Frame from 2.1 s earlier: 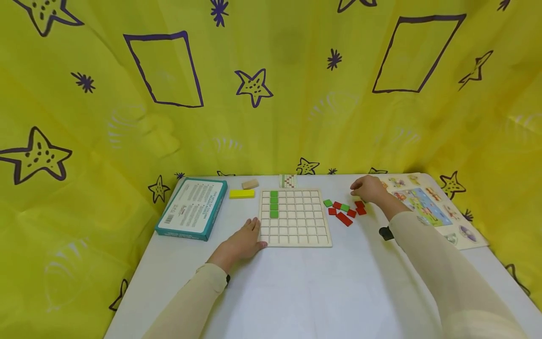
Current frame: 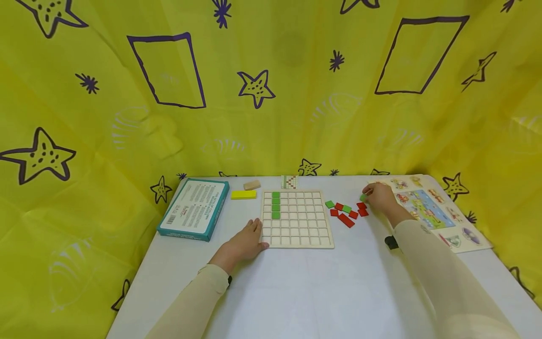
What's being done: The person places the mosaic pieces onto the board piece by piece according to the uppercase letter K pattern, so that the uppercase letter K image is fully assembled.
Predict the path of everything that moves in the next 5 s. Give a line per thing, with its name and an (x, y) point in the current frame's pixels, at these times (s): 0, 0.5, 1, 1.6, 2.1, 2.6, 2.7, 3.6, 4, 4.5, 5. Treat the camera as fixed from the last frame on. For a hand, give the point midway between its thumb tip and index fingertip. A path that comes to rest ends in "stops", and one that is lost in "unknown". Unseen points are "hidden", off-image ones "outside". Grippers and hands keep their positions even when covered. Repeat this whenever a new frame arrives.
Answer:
green square mosaic tile: (363, 198) (348, 190) (329, 189) (311, 192) (298, 196) (284, 208) (281, 210) (275, 222) stops
right hand: (369, 196) (352, 188) (334, 187) (315, 190) (301, 194) (288, 206) (285, 209) (278, 220) (277, 222) (279, 222) (295, 209)

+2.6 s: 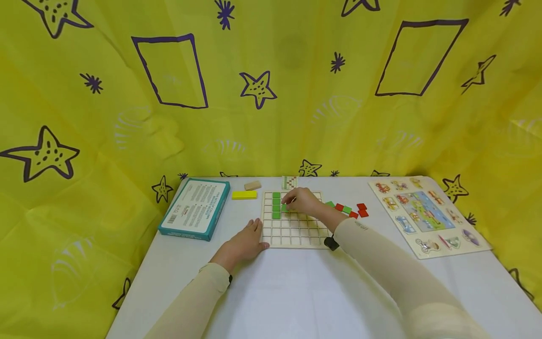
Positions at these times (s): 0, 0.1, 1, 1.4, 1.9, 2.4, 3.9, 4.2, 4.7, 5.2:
green square mosaic tile: (285, 208) (282, 210) (275, 222) stops
right hand: (288, 206) (286, 209) (278, 220) (278, 222) (279, 222) (295, 210) (349, 208) (350, 209) (350, 209) (347, 198)

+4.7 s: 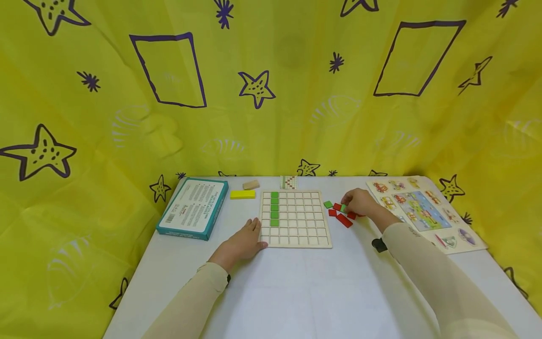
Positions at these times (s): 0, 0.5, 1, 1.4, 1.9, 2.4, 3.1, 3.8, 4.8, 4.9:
green square mosaic tile: (344, 208) (341, 200) (327, 194) (316, 196) (300, 204) (288, 214) (277, 227) stops
right hand: (348, 208) (345, 198) (331, 192) (319, 195) (304, 202) (291, 212) (278, 224) (276, 230) (291, 217) (294, 216)

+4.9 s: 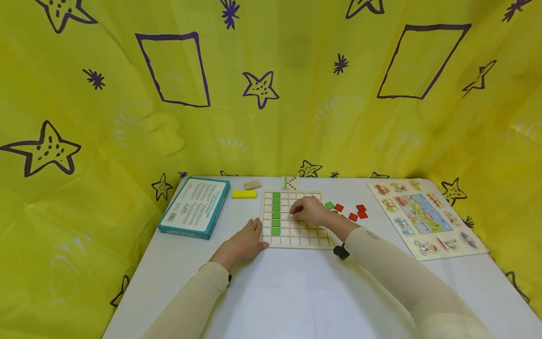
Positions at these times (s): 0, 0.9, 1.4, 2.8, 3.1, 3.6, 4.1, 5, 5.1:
green square mosaic tile: (329, 205) (329, 205) (329, 205) (328, 202) (320, 203) (308, 209) (298, 216) (282, 228) (280, 230)
right hand: (295, 216) (319, 204) (328, 202) (332, 201) (323, 202) (311, 207) (302, 213) (287, 227) (285, 228)

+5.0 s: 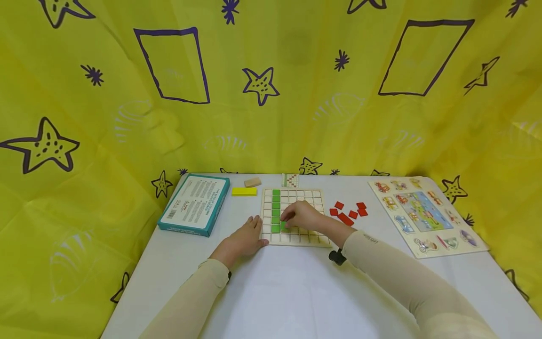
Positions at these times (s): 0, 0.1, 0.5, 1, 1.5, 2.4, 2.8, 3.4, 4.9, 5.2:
green square mosaic tile: (282, 226) (280, 228) (276, 233) stops
red square mosaic tile: (334, 211) (334, 211) (334, 211) (334, 211) (334, 211) (334, 211) (334, 211) (334, 211) (327, 206) (320, 206)
right hand: (286, 225) (285, 226) (280, 233) (277, 236) (277, 238) (296, 220) (314, 211) (335, 209) (329, 206) (322, 205)

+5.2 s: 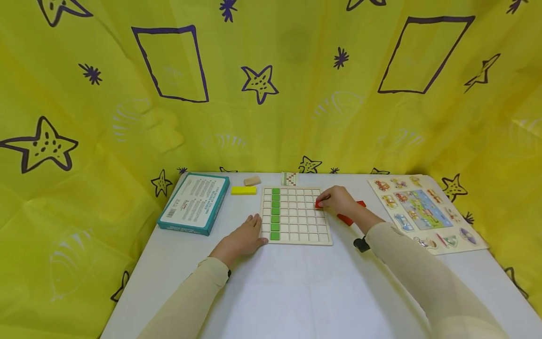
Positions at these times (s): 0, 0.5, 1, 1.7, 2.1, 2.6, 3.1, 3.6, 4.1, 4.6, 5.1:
red square mosaic tile: (319, 204) (307, 204) (298, 206) (287, 211) stops
right hand: (321, 203) (309, 204) (300, 204) (289, 209) (285, 210) (286, 212) (289, 209) (311, 199) (329, 200) (337, 201) (342, 204)

